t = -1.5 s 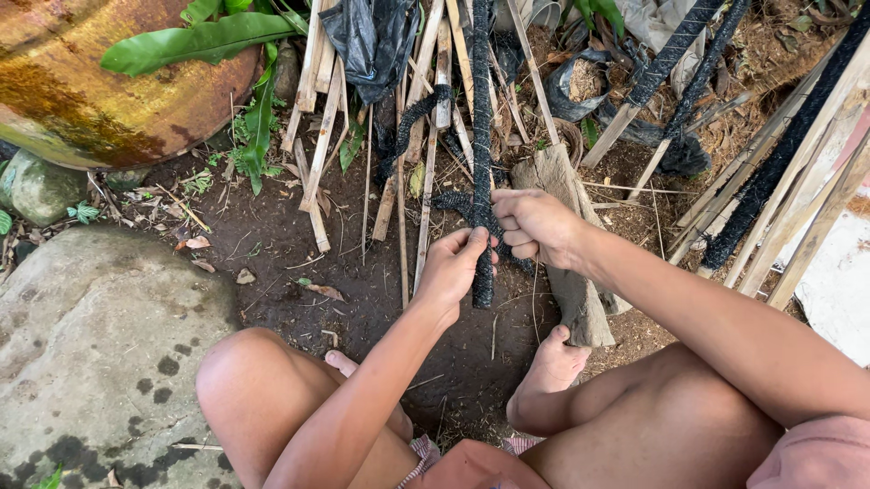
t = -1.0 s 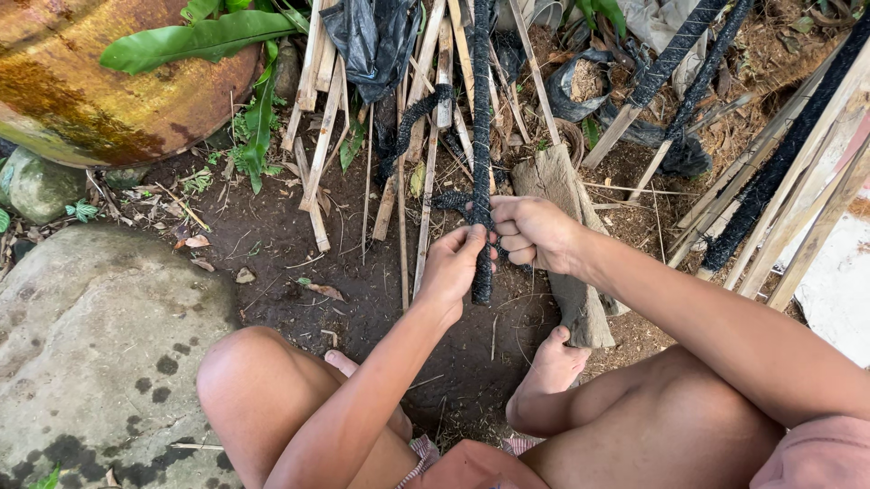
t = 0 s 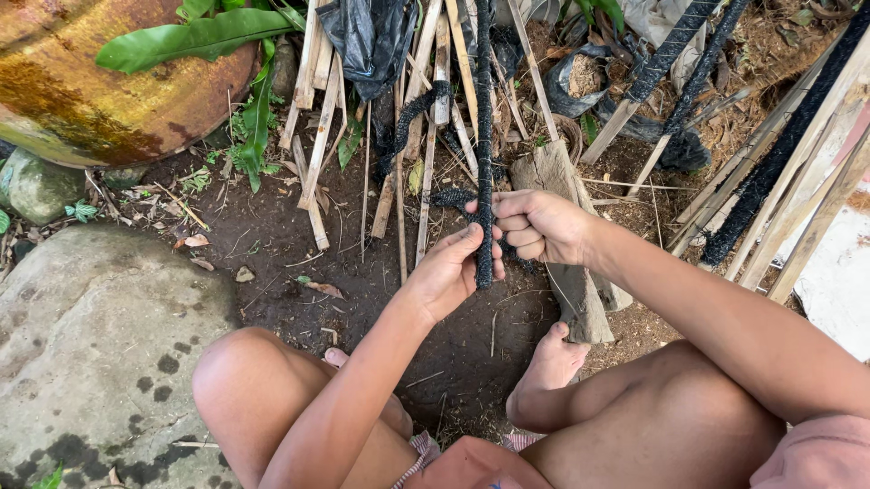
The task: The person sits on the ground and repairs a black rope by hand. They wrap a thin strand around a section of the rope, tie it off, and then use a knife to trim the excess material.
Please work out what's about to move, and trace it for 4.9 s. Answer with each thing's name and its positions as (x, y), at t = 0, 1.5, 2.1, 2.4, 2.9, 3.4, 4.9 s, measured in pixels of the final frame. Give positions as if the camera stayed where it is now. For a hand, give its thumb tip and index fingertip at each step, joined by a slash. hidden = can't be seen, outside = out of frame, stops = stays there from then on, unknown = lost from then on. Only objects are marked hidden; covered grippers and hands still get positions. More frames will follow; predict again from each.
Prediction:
long stick wrapped in black netting: (484, 143) (481, 141) (477, 136) (477, 137) (475, 138) (472, 143) (470, 127)
left hand: (478, 222)/(499, 236) (474, 228)/(488, 237) (486, 237)/(483, 252) (484, 233)/(489, 246) (475, 226)/(476, 232) (473, 237)/(485, 241) (467, 235)/(477, 244)
right hand: (498, 210)/(474, 208) (492, 214)/(469, 216) (490, 222)/(496, 218) (489, 230)/(478, 218) (486, 225)/(485, 221) (490, 231)/(480, 232) (488, 226)/(461, 222)

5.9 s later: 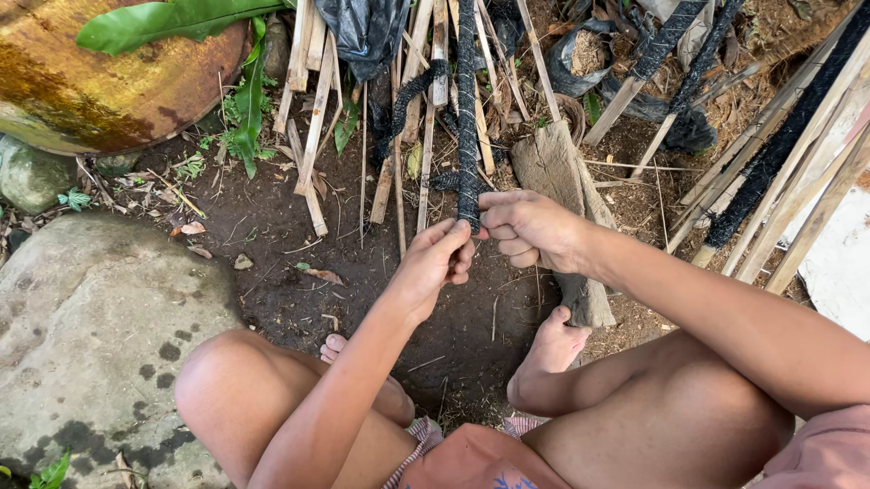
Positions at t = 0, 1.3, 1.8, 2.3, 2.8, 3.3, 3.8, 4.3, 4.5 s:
long stick wrapped in black netting: (468, 117) (793, 56) outside (794, 11) (180, 191) (191, 265) (240, 251) (255, 258) (273, 266)
thin pale strand: hidden hidden hidden hidden hidden hidden (451, 202) (472, 242) (483, 214)
left hand: (466, 223)/(481, 238) outside outside (860, 223)/(856, 228) (525, 152)/(538, 138) (379, 194)/(375, 160) (439, 218)/(432, 191) (458, 249)/(455, 222) (470, 265)/(469, 240)
right hand: (483, 219)/(480, 221) outside outside (823, 272)/(827, 292) (616, 153)/(603, 151) (472, 183)/(471, 199) (483, 214)/(462, 218) (499, 270)/(501, 266) (491, 167)/(489, 176)

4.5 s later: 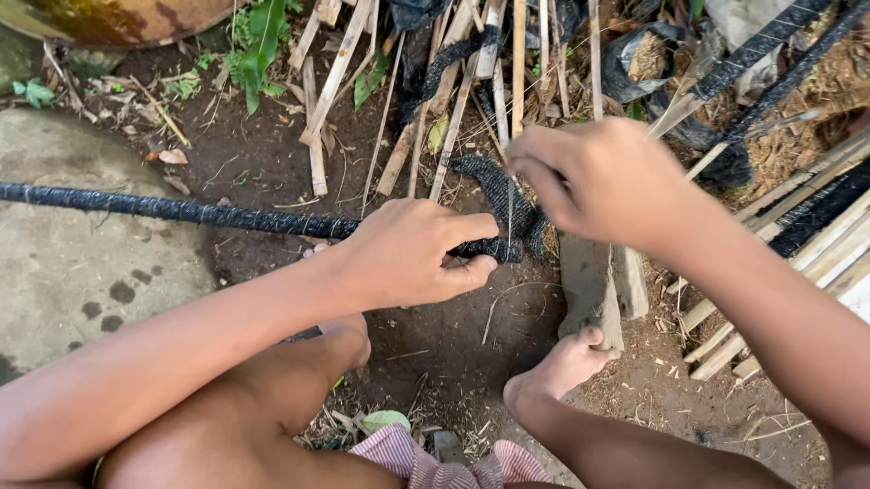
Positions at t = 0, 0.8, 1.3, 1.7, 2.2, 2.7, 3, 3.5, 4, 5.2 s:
long stick wrapped in black netting: (261, 220) (239, 209) (230, 206) (233, 201) (219, 194) (225, 203) (223, 192) (233, 195) stops
thin pale strand: (510, 211) (486, 251) (497, 204) (481, 236) (473, 218) (478, 200) (469, 222) (475, 209) (477, 203) (444, 200)
left hand: (484, 265)/(488, 236) (476, 237)/(480, 205) (479, 234)/(487, 208) (470, 224)/(475, 197) (460, 220)/(485, 182) (461, 235)/(502, 198) (452, 220)/(487, 185) (457, 222)/(479, 196) (457, 220)/(485, 185) (460, 230)/(473, 198)
right hand: (533, 161)/(527, 170) (506, 278)/(505, 273) (507, 179)/(497, 194) (493, 271)/(481, 276) (476, 244)/(467, 260) (484, 177)/(468, 191) (481, 256)/(469, 265) (503, 217)/(495, 210) (493, 221)/(510, 191) (486, 232)/(477, 212)

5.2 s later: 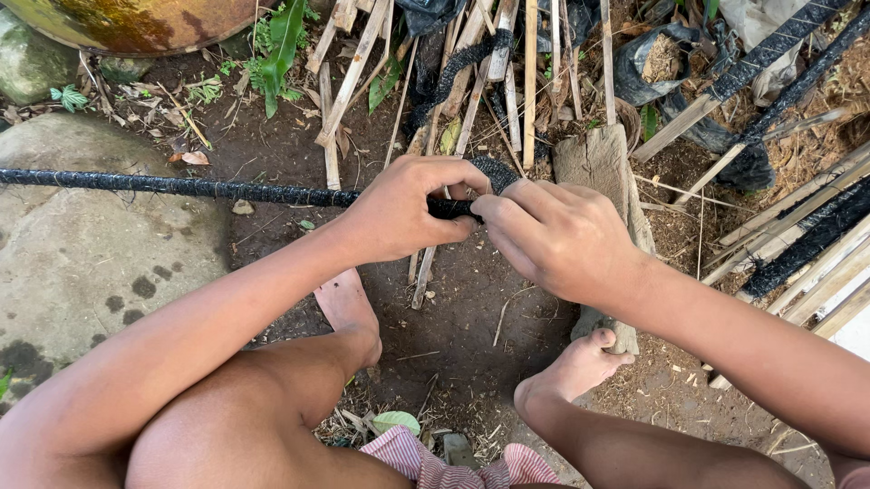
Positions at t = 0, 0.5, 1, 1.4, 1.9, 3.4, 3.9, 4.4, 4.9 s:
long stick wrapped in black netting: (247, 192) (250, 191) (248, 192) (246, 191) (250, 191) (257, 191) (257, 177) stops
thin pale strand: (455, 194) (461, 194) (461, 195) (480, 207) (485, 202) (500, 171) (490, 188) (488, 187) (490, 194)
left hand: (472, 226)/(484, 194) (469, 223)/(481, 189) (471, 224)/(476, 198) (473, 223)/(493, 175) (474, 224)/(497, 182) (476, 213)/(495, 149) (472, 199)/(486, 178) stops
right hand: (497, 227)/(488, 206) (491, 211)/(487, 189) (492, 214)/(480, 192) (493, 215)/(487, 205) (501, 203)/(499, 203) (516, 187)/(508, 186) (501, 205)/(496, 200) (489, 213)/(487, 210) (494, 218)/(512, 206)

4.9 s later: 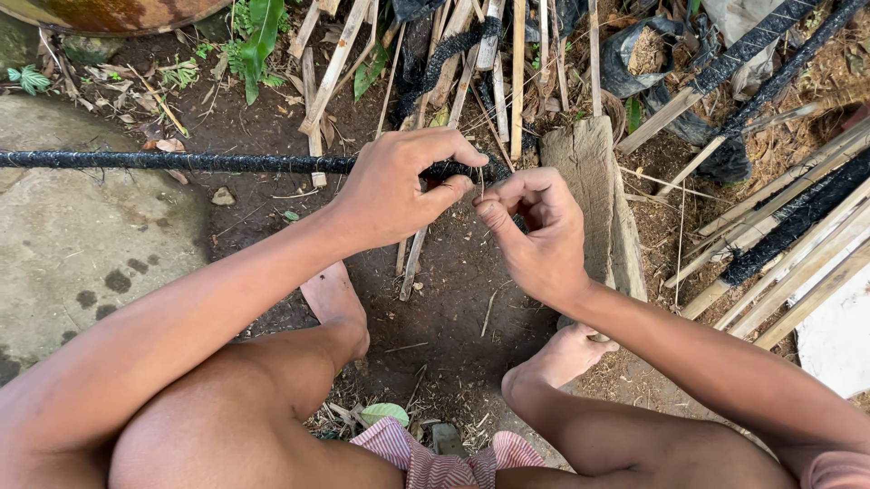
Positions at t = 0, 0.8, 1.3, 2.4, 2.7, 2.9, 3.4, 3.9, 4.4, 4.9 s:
thin pale strand: (481, 183) (480, 191) (481, 206) (470, 170) (468, 178) (469, 177) (473, 179) (474, 192) (480, 187) (471, 185)
left hand: (467, 184)/(474, 165) (467, 179)/(476, 160) (465, 173)/(475, 153) (452, 176)/(465, 156) (452, 178)/(462, 161) (451, 180)/(463, 159) (456, 177)/(466, 158) (451, 175)/(462, 155) (471, 178)/(485, 149) (478, 168)/(485, 132)
right hand: (485, 207)/(503, 195) (478, 236)/(480, 232) (487, 251)/(491, 250) (520, 139)/(490, 173) (462, 199)/(446, 210) (488, 193)/(463, 203) (485, 210)/(482, 218) (488, 230)/(486, 237) (484, 231)/(473, 243) (478, 226)/(465, 238)

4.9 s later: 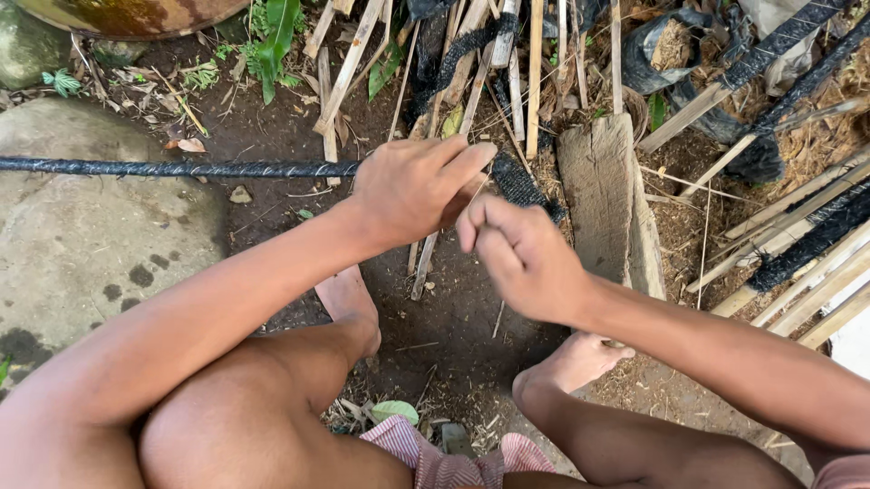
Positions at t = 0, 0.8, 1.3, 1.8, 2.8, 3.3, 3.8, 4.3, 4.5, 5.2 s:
long stick wrapped in black netting: (245, 170) (251, 179) (261, 187) (256, 190) (248, 197) (253, 205) (263, 204) (267, 198) (268, 203) (267, 194)
thin pale strand: (480, 187) (481, 204) (483, 182) (486, 195) (480, 221) (485, 209) (485, 216) (486, 223) (494, 213) (487, 206)
left hand: (488, 170)/(494, 135) (477, 186)/(474, 170) (479, 188)/(465, 185) (468, 195)/(445, 214) (469, 209)/(439, 231) (475, 217)/(464, 223) (480, 223)/(472, 207) (486, 205)/(490, 190) (485, 216)/(492, 197) (477, 213)/(478, 189)
right hand: (486, 229)/(473, 241) (492, 246)/(497, 240) (509, 206)/(510, 200) (526, 185)/(514, 198) (477, 235)/(527, 247) (488, 187)/(535, 198) (485, 185)/(528, 214) (477, 253)/(471, 271) (496, 229)/(481, 215) (498, 209)/(500, 219)

